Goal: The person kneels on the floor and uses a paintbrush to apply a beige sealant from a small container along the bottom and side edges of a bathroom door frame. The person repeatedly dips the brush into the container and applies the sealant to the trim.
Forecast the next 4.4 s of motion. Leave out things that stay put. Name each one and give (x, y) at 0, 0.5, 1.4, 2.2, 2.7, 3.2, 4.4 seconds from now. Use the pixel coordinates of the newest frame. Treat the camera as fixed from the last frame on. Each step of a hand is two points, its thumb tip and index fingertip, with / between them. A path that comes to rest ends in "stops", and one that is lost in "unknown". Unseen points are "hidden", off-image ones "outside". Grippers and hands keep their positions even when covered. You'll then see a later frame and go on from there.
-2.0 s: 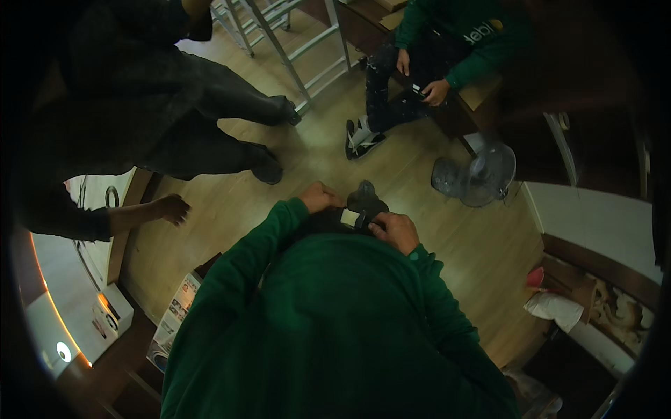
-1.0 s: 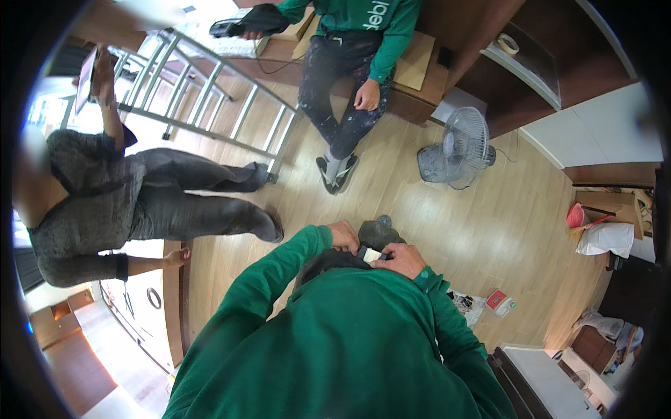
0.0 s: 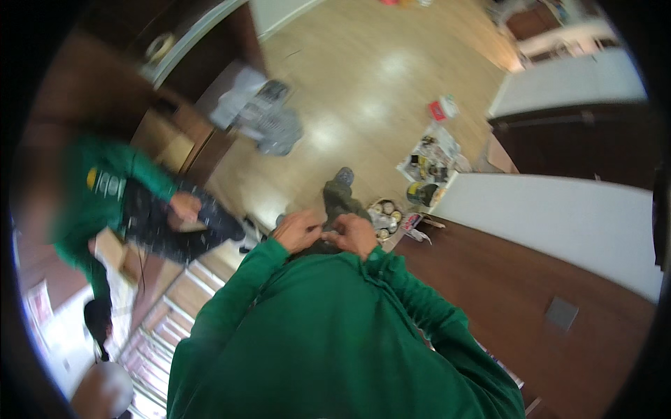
left hand: (317, 229)/(319, 224) (368, 154)/(374, 153) (454, 88)/(453, 91) (494, 65)/(493, 68) (507, 43)/(506, 45) (527, 90)/(526, 92) (536, 157)/(534, 155)
right hand: (325, 239)/(336, 229) (381, 167)/(382, 167) (449, 98)/(449, 107) (492, 88)/(485, 93) (503, 85)/(499, 86) (513, 114)/(508, 115) (526, 135)/(522, 134)

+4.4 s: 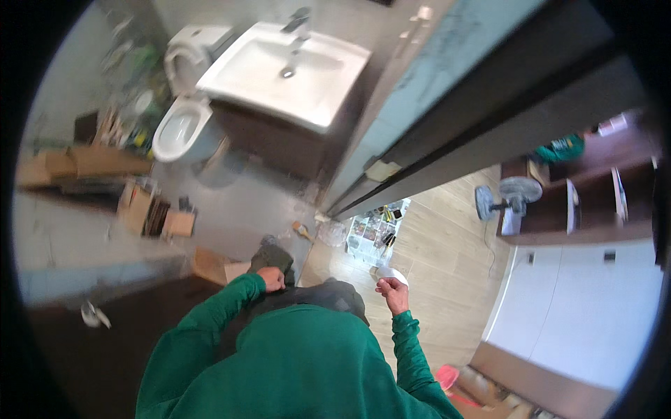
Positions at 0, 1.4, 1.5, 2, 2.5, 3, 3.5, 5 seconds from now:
wooden-handled paintbrush: (303, 231) (303, 231) (303, 231) (303, 231) (301, 230) (314, 233) (327, 253) (316, 235)
small clear cup of beige sealant: hidden hidden hidden (304, 231) (304, 231) (304, 231) (304, 230) (305, 214)
left hand: (279, 285)/(282, 287) (239, 208)/(236, 202) (252, 204)/(249, 199) (309, 218)/(304, 212) (308, 210)/(303, 208) (296, 214)/(285, 218) (302, 221)/(295, 232) (315, 198)/(319, 210)
right hand: (380, 280)/(379, 281) (291, 264)/(287, 264) (291, 256)/(289, 257) (306, 241)/(310, 239) (307, 234)/(308, 234) (311, 242)/(315, 243) (318, 259)/(322, 257) (318, 249)/(326, 245)

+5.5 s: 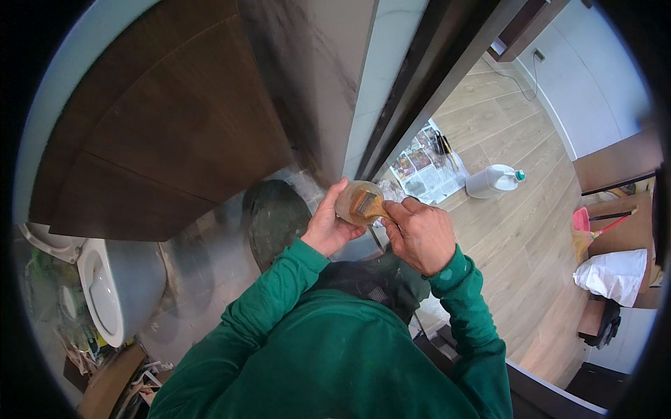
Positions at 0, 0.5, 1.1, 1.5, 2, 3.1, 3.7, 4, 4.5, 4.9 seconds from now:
wooden-handled paintbrush: (377, 207) (390, 233) (388, 217) (368, 203) (380, 216) (366, 214) (362, 199) (365, 214) (378, 190) (390, 181)
small clear cup of beige sealant: (358, 203) (358, 201) (307, 224) (283, 241) (288, 232) (275, 240) (268, 243) (274, 236) (281, 236) (287, 237)
left hand: (340, 178)/(362, 191) (338, 178)/(357, 187) (252, 203)/(287, 207) (224, 226)/(263, 227) (236, 219)/(274, 225) (229, 230)/(266, 233) (223, 240)/(258, 242) (228, 233)/(264, 237) (237, 227)/(273, 233) (246, 222)/(282, 229)
right hand: (390, 222)/(389, 205) (407, 256)/(410, 237) (395, 224)/(386, 226) (371, 208)/(365, 208) (383, 219)/(377, 222) (367, 226)/(366, 217) (358, 209)/(362, 204) (362, 226)/(367, 218) (376, 203)/(379, 192) (395, 201)/(392, 188)

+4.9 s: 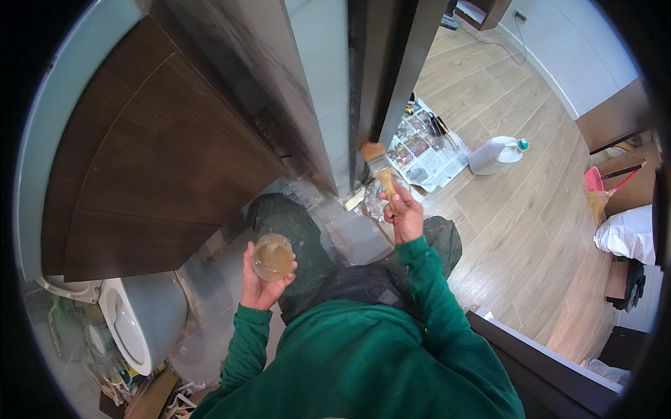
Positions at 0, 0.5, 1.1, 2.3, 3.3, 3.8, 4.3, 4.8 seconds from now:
wooden-handled paintbrush: (384, 175) (388, 159) (450, 137) (420, 202) (404, 222) (464, 137) (438, 97) (421, 94)
small clear cup of beige sealant: (273, 257) (279, 259) (299, 245) (343, 200) (356, 190) (322, 189) (306, 206) (305, 210)
left hand: (245, 241)/(282, 242) (253, 243)/(286, 244) (272, 226)/(304, 229) (307, 173)/(348, 179) (326, 165)/(360, 174) (287, 169)/(326, 170) (273, 189)/(311, 190) (272, 192)/(310, 194)
right hand: (393, 195)/(389, 181) (404, 177)/(396, 163) (400, 125)/(421, 147) (441, 228)/(440, 214) (432, 243)/(424, 227) (483, 184)/(480, 153) (455, 134)/(456, 108) (432, 133)/(441, 103)

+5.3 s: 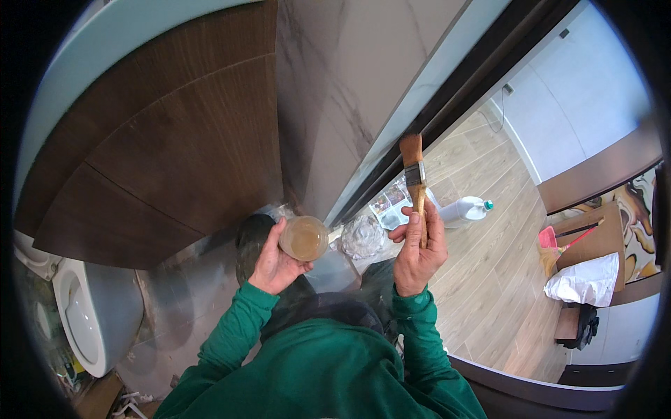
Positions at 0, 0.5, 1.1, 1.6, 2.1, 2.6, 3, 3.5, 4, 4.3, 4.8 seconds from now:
wooden-handled paintbrush: (416, 186) (386, 206) (366, 219) (393, 248) (379, 221) (373, 216) (357, 227) (345, 238) (340, 240) (342, 236) (352, 229)
small clear cup of beige sealant: (304, 239) (297, 243) (290, 245) (282, 249) (282, 250) (281, 252) (276, 252) (268, 259) (259, 264) (254, 270) (265, 263)
left hand: (277, 217)/(308, 227) (270, 221)/(300, 230) (266, 226)/(294, 234) (254, 229)/(284, 237) (254, 231)/(284, 238) (252, 232)/(283, 239) (249, 235)/(278, 241) (239, 243)/(269, 248) (230, 248)/(260, 251) (226, 255)/(255, 258) (240, 248)/(267, 252)
right hand: (414, 215)/(425, 196) (384, 228)/(393, 213) (365, 239)/(371, 228) (386, 268)/(389, 257) (379, 242)/(379, 226) (371, 234)/(374, 221) (354, 243)/(358, 234) (344, 253)/(348, 244) (344, 251)/(346, 245) (341, 242)/(344, 240) (350, 242)/(351, 234)

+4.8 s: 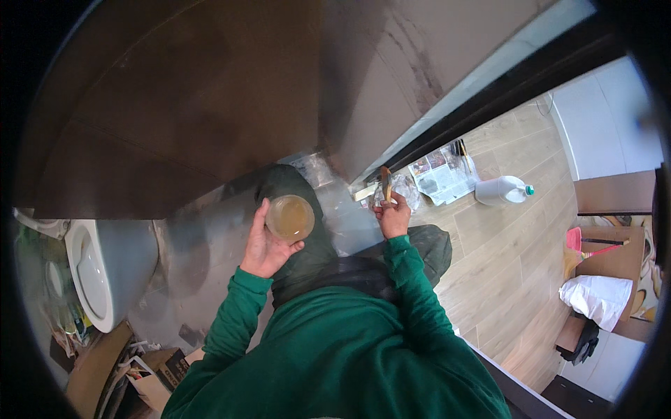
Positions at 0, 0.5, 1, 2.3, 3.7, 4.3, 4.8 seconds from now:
wooden-handled paintbrush: (387, 189) (438, 227) (463, 246) (628, 221) hidden hidden hidden
small clear cup of beige sealant: (289, 219) (339, 215) (397, 211) (383, 174) (355, 186) (350, 183) (345, 184)
left hand: (263, 200)/(292, 206) (313, 188)/(342, 194) (382, 178)/(404, 195) (358, 138)/(397, 164) (331, 156)/(367, 175) (326, 153)/(360, 173) (319, 154)/(354, 174)
right hand: (383, 201)/(386, 193) (455, 254)/(452, 238) (477, 264)/(478, 248) (611, 275)/(626, 261) unknown

